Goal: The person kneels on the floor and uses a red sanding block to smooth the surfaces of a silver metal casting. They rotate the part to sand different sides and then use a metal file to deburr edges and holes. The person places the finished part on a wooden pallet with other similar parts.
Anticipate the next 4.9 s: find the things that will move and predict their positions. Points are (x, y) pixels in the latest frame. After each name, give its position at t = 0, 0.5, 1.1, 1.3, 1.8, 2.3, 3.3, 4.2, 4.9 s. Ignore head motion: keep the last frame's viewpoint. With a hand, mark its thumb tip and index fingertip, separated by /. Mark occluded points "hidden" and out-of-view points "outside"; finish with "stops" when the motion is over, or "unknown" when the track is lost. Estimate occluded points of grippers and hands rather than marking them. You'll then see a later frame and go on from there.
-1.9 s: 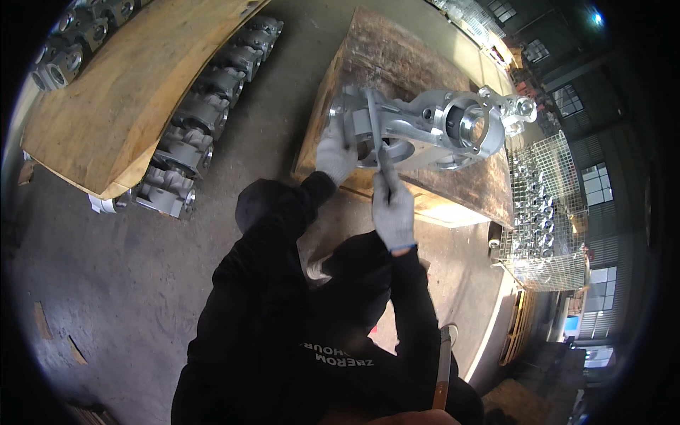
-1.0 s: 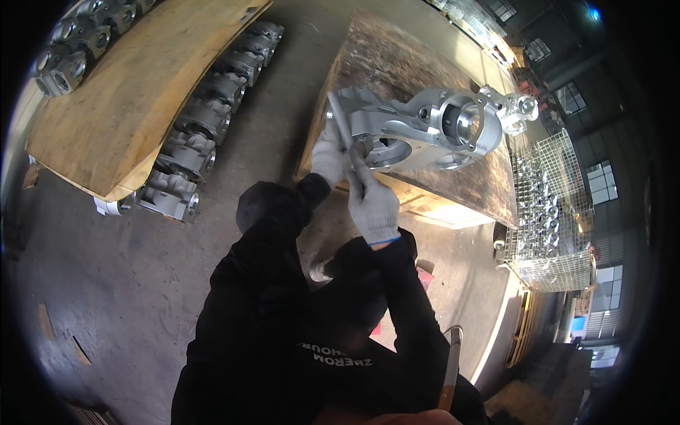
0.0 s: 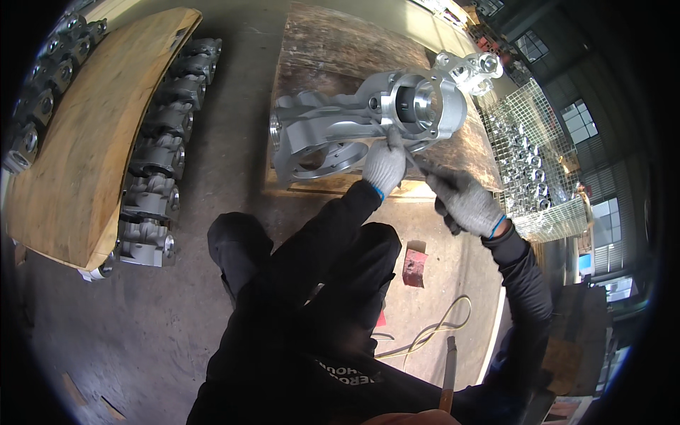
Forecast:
metal hand file: (412, 161) (409, 160) (408, 161) (417, 155) (392, 134) (380, 117) (352, 105) (312, 99) (289, 97)
large silver metal casting: (367, 122) (367, 122) (367, 122) (367, 122) (367, 122) (360, 121) (360, 126) (357, 134) (360, 132)
left hand: (393, 125)/(396, 157) (391, 127)/(401, 159) (389, 128)/(396, 158) (392, 120)/(404, 148) (333, 163)/(357, 197) (297, 172)/(276, 139) (301, 173)/(281, 141) (301, 171)/(281, 140) (301, 167)/(281, 137)
right hand: (427, 182)/(420, 176) (428, 182)/(421, 177) (427, 189)/(422, 174) (442, 190)/(435, 166) (413, 173)/(414, 162) (387, 121)/(383, 116) (357, 101)/(363, 106) (313, 98)/(319, 101) (301, 101)/(298, 98)

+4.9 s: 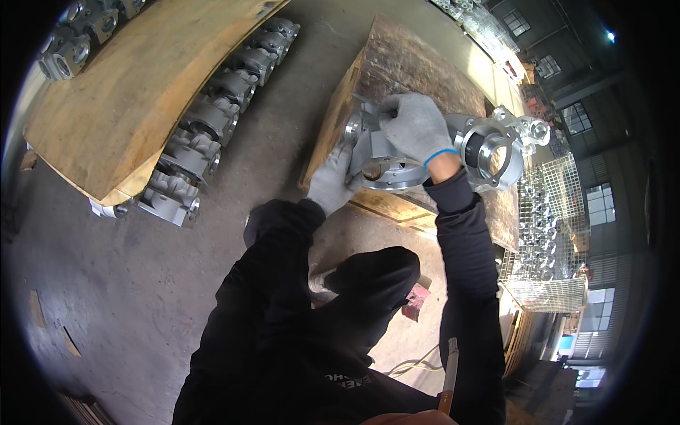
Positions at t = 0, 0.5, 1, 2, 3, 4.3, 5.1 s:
metal hand file: (380, 108) (373, 102) (378, 92) (390, 106) (373, 99) (362, 92) (388, 99)
large silver metal casting: (423, 161) (420, 152) (424, 145) (422, 147) (424, 149) (423, 144) (427, 143)
left hand: (358, 175)/(349, 141) (357, 169)/(347, 135) (355, 153)/(347, 120) (354, 156)/(345, 126) (354, 154)/(345, 124) (355, 158)/(347, 127) (355, 154)/(347, 121)
right hand: (392, 117)/(387, 112) (388, 108)/(384, 104) (391, 104)/(387, 99) (422, 125)/(408, 108) (408, 113)/(388, 101) (395, 90)/(381, 89) (407, 102)/(395, 100)

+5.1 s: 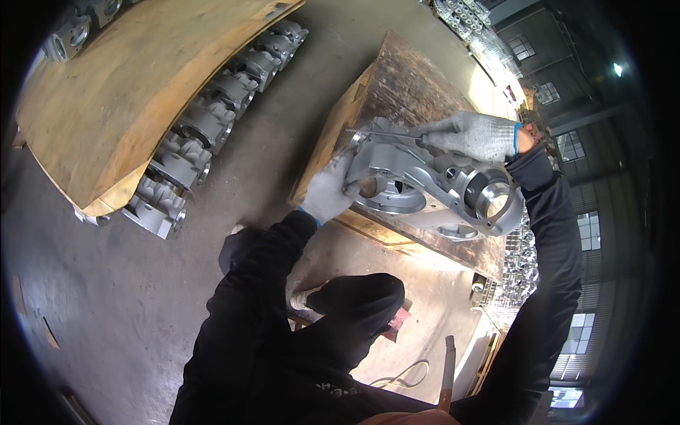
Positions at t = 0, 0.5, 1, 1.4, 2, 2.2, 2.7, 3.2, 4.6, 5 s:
metal hand file: (398, 134) (380, 135) (378, 140) (375, 144) (365, 161) (369, 166) (338, 245) (345, 235) (379, 233) (379, 237)
large silver metal casting: (430, 182) (428, 182) (428, 189) (426, 199) (433, 183) stops
left hand: (353, 183)/(349, 148) (354, 184)/(350, 150) (352, 180)/(348, 147) (351, 180)/(348, 145) (349, 181)/(337, 148) (327, 177)/(315, 146) (334, 204)/(343, 213) (344, 185)/(338, 198) (379, 195)/(379, 214) (367, 191)/(368, 213)
right hand: (419, 142)/(404, 135) (412, 152)/(397, 134) (412, 164)/(398, 148) (411, 170)/(396, 155) (401, 193)/(388, 173) (392, 195)/(380, 174) (339, 279)/(337, 268) (357, 257)/(345, 244) (374, 267)/(382, 246) (377, 266)/(390, 244)

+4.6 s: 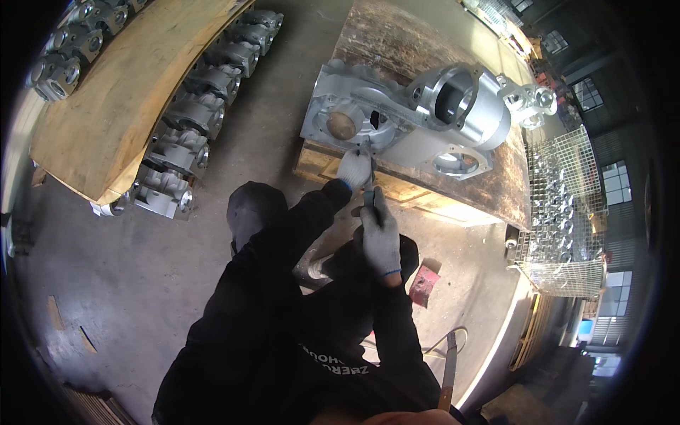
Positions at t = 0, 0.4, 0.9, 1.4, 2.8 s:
metal hand file: (370, 178) (369, 182) (368, 162) (377, 159) (374, 184)
left hand: (366, 142)/(372, 162) (350, 138)/(358, 162) (345, 128)/(348, 149) (357, 131)/(362, 153) (368, 148)/(349, 158)
right hand: (365, 212)/(373, 191) (369, 211)/(381, 187) (381, 176)/(380, 164) (397, 170)/(393, 161) (374, 208)/(384, 183)

